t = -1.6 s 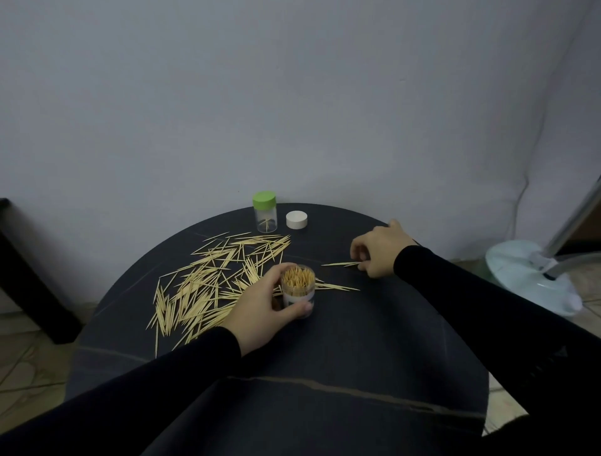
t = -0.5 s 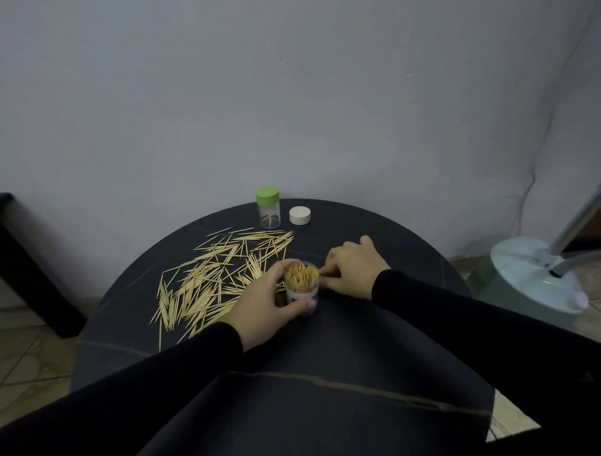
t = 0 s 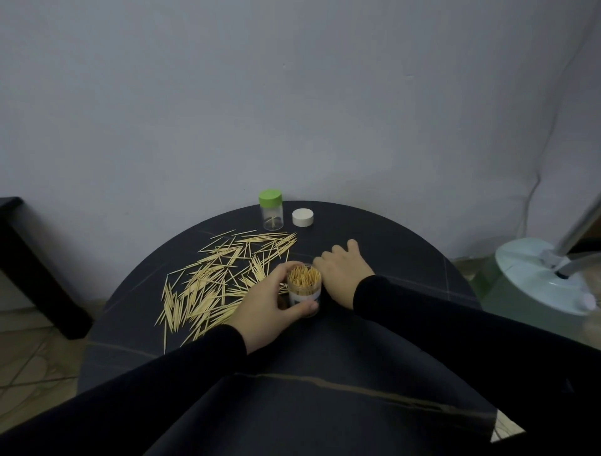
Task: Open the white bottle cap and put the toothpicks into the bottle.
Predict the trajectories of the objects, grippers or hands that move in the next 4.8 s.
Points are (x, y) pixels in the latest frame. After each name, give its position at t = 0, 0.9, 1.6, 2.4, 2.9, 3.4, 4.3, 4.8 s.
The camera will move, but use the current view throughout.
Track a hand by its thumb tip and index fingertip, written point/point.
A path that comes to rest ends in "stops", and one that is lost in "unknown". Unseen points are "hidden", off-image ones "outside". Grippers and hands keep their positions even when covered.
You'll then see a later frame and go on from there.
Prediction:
small bunch of toothpicks: hidden (310, 256) (306, 242) (309, 253) (311, 267) (304, 268) (308, 273) (308, 273)
right hand: (319, 279)/(317, 262) (319, 254)/(314, 255) (305, 229)/(297, 224) (308, 248)/(309, 251) (323, 255)/(332, 258) (307, 261)/(321, 262) (305, 245)/(295, 244) (301, 252)/(290, 224)

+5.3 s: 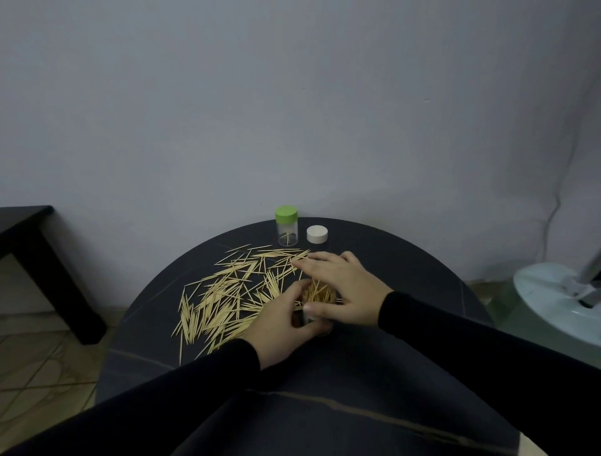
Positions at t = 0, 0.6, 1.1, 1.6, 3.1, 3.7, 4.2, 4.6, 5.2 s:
small bunch of toothpicks: hidden hidden hidden hidden hidden (349, 300) (349, 300) (343, 297) (335, 294)
left hand: (330, 322)/(317, 274) (330, 321)/(319, 277) (331, 323)/(321, 281) (329, 322)/(321, 282) (328, 322)/(318, 278) (331, 323)/(318, 281) (290, 325)/(290, 282) (272, 329)/(269, 310) (293, 301)/(291, 298)
right hand: (303, 302)/(290, 255) (315, 306)/(296, 268) (325, 297)/(309, 265) (322, 306)/(300, 274) (322, 318)/(303, 287) (330, 300)/(319, 287) (334, 307)/(328, 282) (330, 297)/(323, 295) (308, 294)/(295, 288)

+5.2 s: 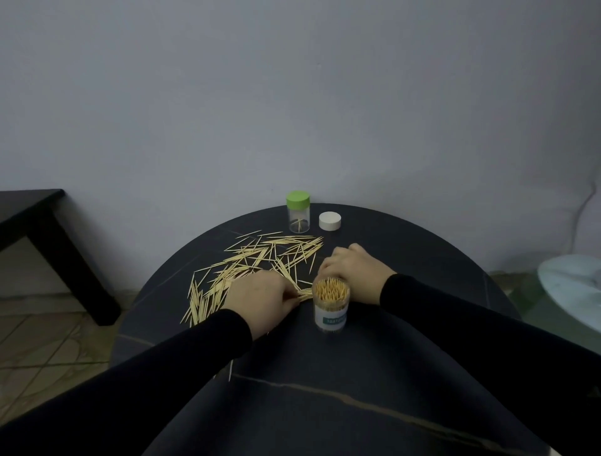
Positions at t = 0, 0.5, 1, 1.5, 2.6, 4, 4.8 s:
small bunch of toothpicks: (349, 284) (342, 281) (339, 257) (338, 255) (333, 287) hidden hidden
small bunch of toothpicks: (300, 296) (302, 291) (303, 267) (305, 247) (323, 283) (336, 289) hidden
left hand: (305, 290)/(302, 287) (303, 287)/(297, 289) (299, 271)/(300, 274) (303, 244)/(309, 240) (321, 273)/(324, 275) (332, 289)/(331, 284) (328, 277)/(330, 266)
right hand: (320, 283)/(307, 276) (327, 276)/(321, 273) (331, 252)/(326, 250) (331, 262)/(328, 255) (326, 282)/(325, 278) (333, 310)/(329, 280) (331, 312)/(329, 285)

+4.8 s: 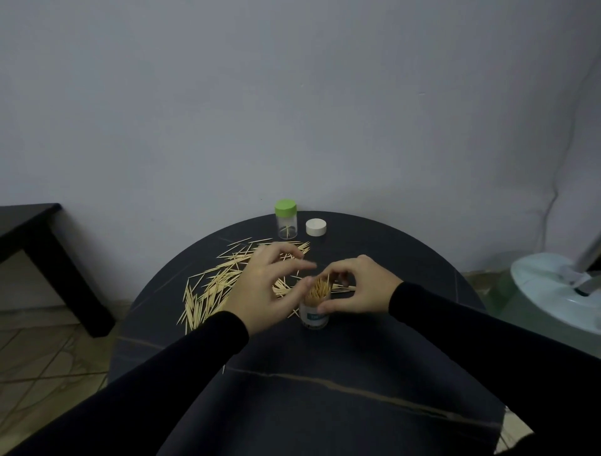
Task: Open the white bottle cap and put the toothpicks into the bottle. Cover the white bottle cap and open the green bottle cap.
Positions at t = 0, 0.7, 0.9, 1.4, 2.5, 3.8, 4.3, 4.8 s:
labeled toothpick bottle: (315, 305) (315, 305) (315, 305) (315, 305) (314, 294) (307, 282) (309, 286) (310, 289)
white bottle cap: (316, 227) (316, 227) (316, 227) (316, 227) (316, 227) (305, 259) (314, 265) (309, 270)
left hand: (310, 276)/(313, 266) (333, 303)/(332, 278) (333, 307)/(331, 282) (312, 285)/(309, 264) (324, 304)/(311, 269) (321, 289)/(309, 264) (321, 294)/(307, 269) (322, 295)/(306, 272)
right hand: (315, 307)/(314, 285) (319, 303)/(318, 284) (320, 304)/(317, 283) (317, 305)/(317, 285) (315, 245)/(314, 242) (292, 269)/(289, 246) (309, 279)/(296, 249) (306, 283)/(289, 254)

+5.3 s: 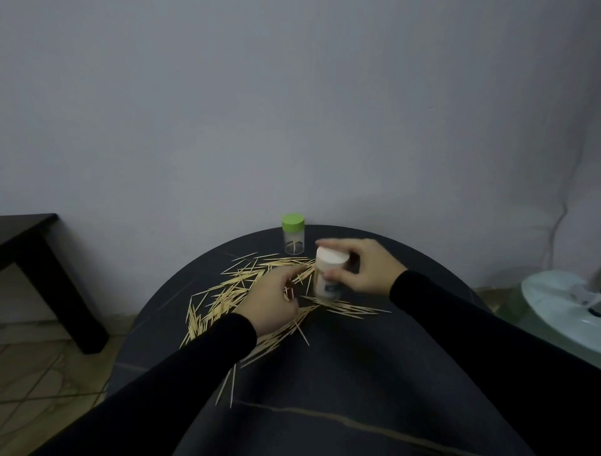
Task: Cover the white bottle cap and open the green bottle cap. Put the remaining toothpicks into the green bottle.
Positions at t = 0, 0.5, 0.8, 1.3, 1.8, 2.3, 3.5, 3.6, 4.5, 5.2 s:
labeled toothpick bottle: (330, 279) (331, 239) stops
white bottle cap: (332, 257) (331, 224) stops
clear plastic bottle: (294, 241) (294, 241) (299, 237) (308, 247) (317, 301) (330, 335) (343, 345) stops
green bottle cap: (293, 222) (293, 222) (296, 220) (314, 223) (324, 270) (370, 276) (358, 288) stops
small bunch of toothpicks: (347, 308) (347, 308) (347, 308) (347, 308) (347, 308) (347, 308) (347, 308) (347, 308) (324, 311) (332, 296)
left hand: (299, 298)/(308, 261) (304, 236)/(295, 210) (301, 237)/(298, 213) (316, 244)/(309, 206) (333, 299)/(316, 277) (339, 347)/(333, 307) (303, 324)/(316, 308) (307, 319)/(315, 299) (305, 312)/(313, 300) (305, 298)/(305, 294)
right hand: (323, 274)/(316, 241) (320, 232)/(330, 208) (312, 229)/(324, 208) (299, 237)/(306, 210) (311, 272)/(308, 256) (352, 282)/(360, 256) (360, 313)/(356, 301) (358, 310)/(353, 303) (323, 303)/(317, 299) (331, 288)/(328, 287)

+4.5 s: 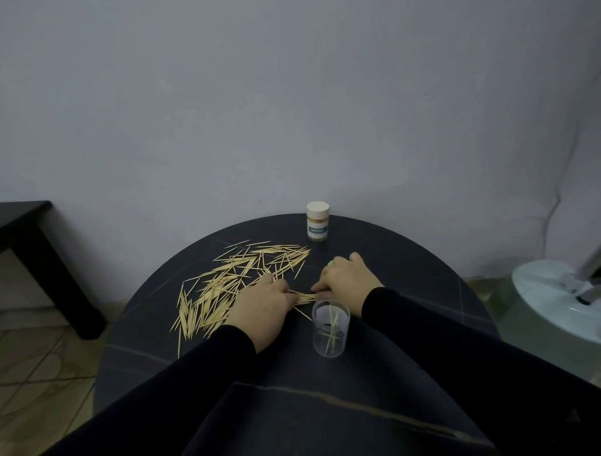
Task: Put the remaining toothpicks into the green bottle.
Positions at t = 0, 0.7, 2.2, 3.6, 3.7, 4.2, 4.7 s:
clear plastic bottle: (330, 329) (330, 329) (330, 329) (313, 317) stops
small bunch of toothpicks: (313, 296) (320, 281) (330, 333) (314, 318) stops
small bunch of toothpicks: (296, 297) (293, 291) (313, 302) (293, 262) (295, 267) (311, 281) (314, 311)
left hand: (294, 298)/(303, 286) (293, 283)/(294, 280) (320, 308)/(323, 298) (291, 256)/(295, 256) (295, 257)/(300, 257) (310, 271)/(314, 269) (288, 281)/(303, 278)
right hand: (312, 288)/(307, 285) (320, 274)/(317, 273) (332, 310)/(323, 290) (315, 329)/(311, 298) (315, 329)/(311, 298) (315, 329)/(310, 296) (317, 324)/(314, 296)

